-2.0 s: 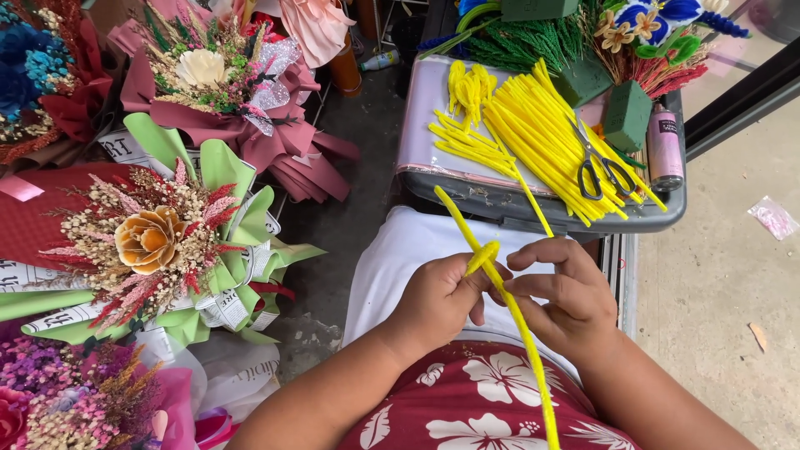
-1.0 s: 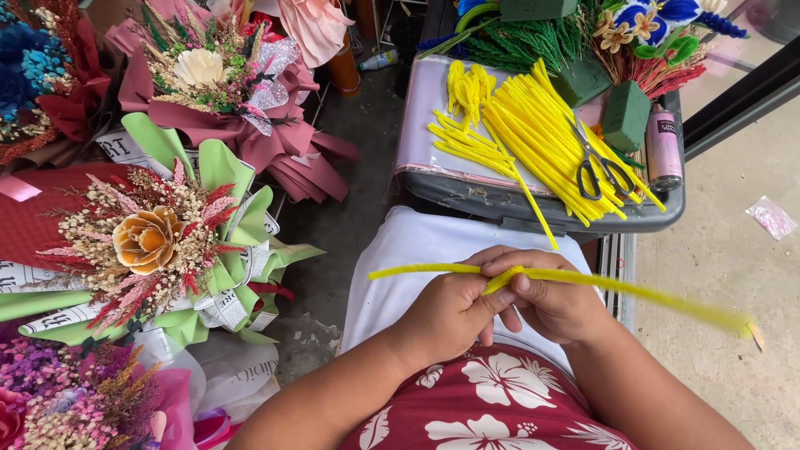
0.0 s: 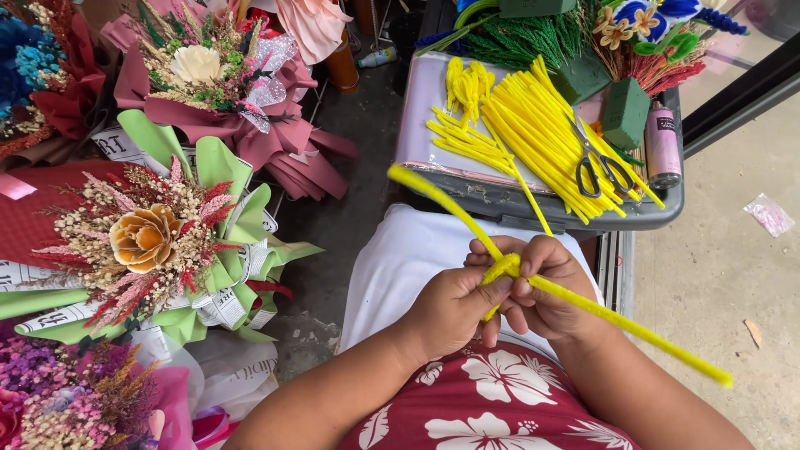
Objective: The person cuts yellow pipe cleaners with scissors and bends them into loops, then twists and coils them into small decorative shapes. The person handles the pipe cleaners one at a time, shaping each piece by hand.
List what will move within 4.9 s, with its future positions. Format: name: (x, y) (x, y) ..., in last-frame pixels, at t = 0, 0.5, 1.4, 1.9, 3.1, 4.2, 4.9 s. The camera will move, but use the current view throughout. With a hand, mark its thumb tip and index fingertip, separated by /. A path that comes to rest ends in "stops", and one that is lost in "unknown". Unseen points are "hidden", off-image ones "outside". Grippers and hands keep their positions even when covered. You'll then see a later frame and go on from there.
yellow pipe cleaner petal bundle: (502, 269) (509, 270) (503, 270) (505, 278) (511, 309) (496, 293) (495, 278)
left hand: (509, 276)/(519, 310) (510, 282)/(524, 308) (508, 270)/(502, 318) (507, 283)/(528, 313) (514, 313)/(523, 363) (499, 299)/(496, 334) (491, 285)/(490, 309)
right hand: (518, 292)/(526, 276) (526, 247)/(542, 238) (498, 258)/(513, 242) (512, 269)/(529, 249) (543, 312)/(526, 298) (519, 297)/(509, 278) (522, 273)/(524, 238)

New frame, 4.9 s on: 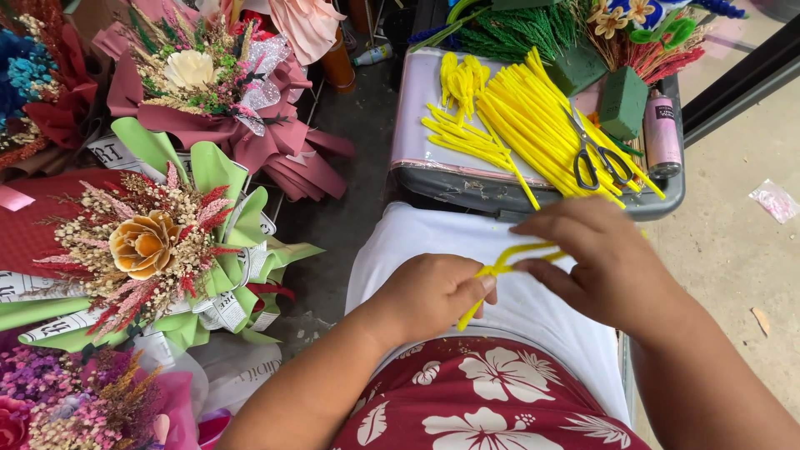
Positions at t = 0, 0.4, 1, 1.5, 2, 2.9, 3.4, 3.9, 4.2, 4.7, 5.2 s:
yellow pipe cleaner petal bundle: (491, 273) (491, 264) (471, 233) (456, 230) (481, 238) (487, 260) (510, 245) (520, 243) (523, 248) (525, 243) (530, 239)
left hand: (488, 280)/(488, 303) (496, 269)/(508, 299) (462, 227)/(494, 224) (451, 221)/(480, 238) (483, 242)/(497, 262) (488, 272)/(486, 295) (506, 261)/(510, 297) (493, 266)/(503, 252) (488, 244)/(498, 248) (503, 242)/(503, 235) (512, 244)/(519, 244)
right hand: (518, 267)/(519, 231) (515, 254)/(516, 238) (490, 259)/(498, 258) (466, 277)/(469, 271) (500, 240)/(503, 224) (495, 260)/(487, 246) (510, 236)/(492, 207) (504, 244)/(499, 272) (506, 251)/(493, 270) (523, 230)/(490, 209) (540, 213)/(494, 223)

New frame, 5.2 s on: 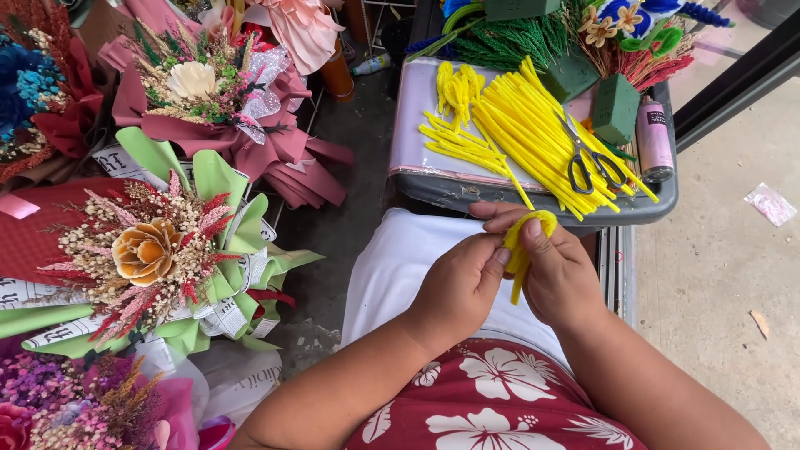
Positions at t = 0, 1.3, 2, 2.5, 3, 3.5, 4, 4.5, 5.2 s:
yellow pipe cleaner petal bundle: (522, 241) (519, 244) (508, 244) (498, 231) (507, 225) (480, 244) (468, 240) (462, 237) (487, 266)
left hand: (505, 246)/(512, 246) (517, 270)/(520, 298) (502, 266)/(511, 297) (501, 258)/(508, 284) (497, 287)/(492, 278) (485, 233)/(478, 226) (458, 212)/(494, 221) (436, 210)/(467, 208) (473, 264)/(468, 278)
right hand: (532, 215)/(488, 226) (526, 220)/(524, 230) (499, 227)/(489, 230) (499, 218)/(483, 226) (488, 226)/(474, 242) (473, 257)/(467, 279) (476, 255)/(464, 281) (478, 253)/(468, 276) (501, 266)/(499, 269)

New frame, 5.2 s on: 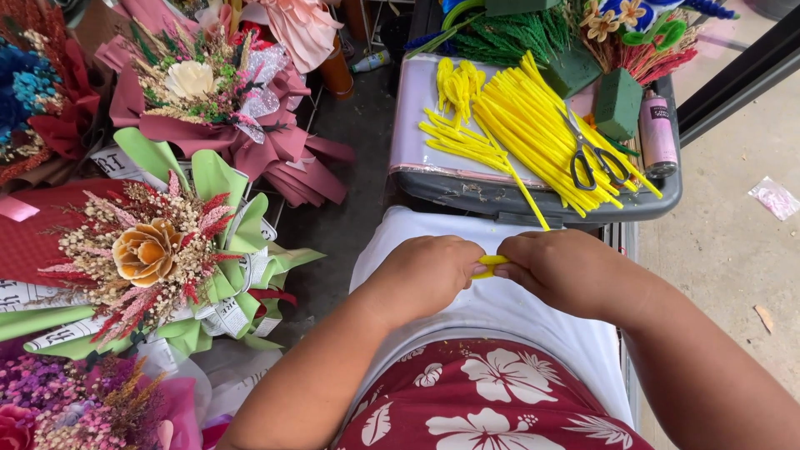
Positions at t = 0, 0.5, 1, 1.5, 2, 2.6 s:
yellow pipe cleaner petal bundle: (490, 264) (492, 282) (494, 298) (479, 297) (489, 282) (487, 258)
left hand: (475, 262)/(470, 276) (496, 287)/(490, 307) (507, 299)/(499, 318) (501, 284)/(511, 302) (503, 268)/(499, 292) (495, 252)/(502, 267)
right hand: (504, 264)/(502, 267) (506, 290)/(494, 265) (514, 306)/(504, 277) (510, 282)/(503, 269) (513, 269)/(506, 252) (518, 254)/(521, 235)

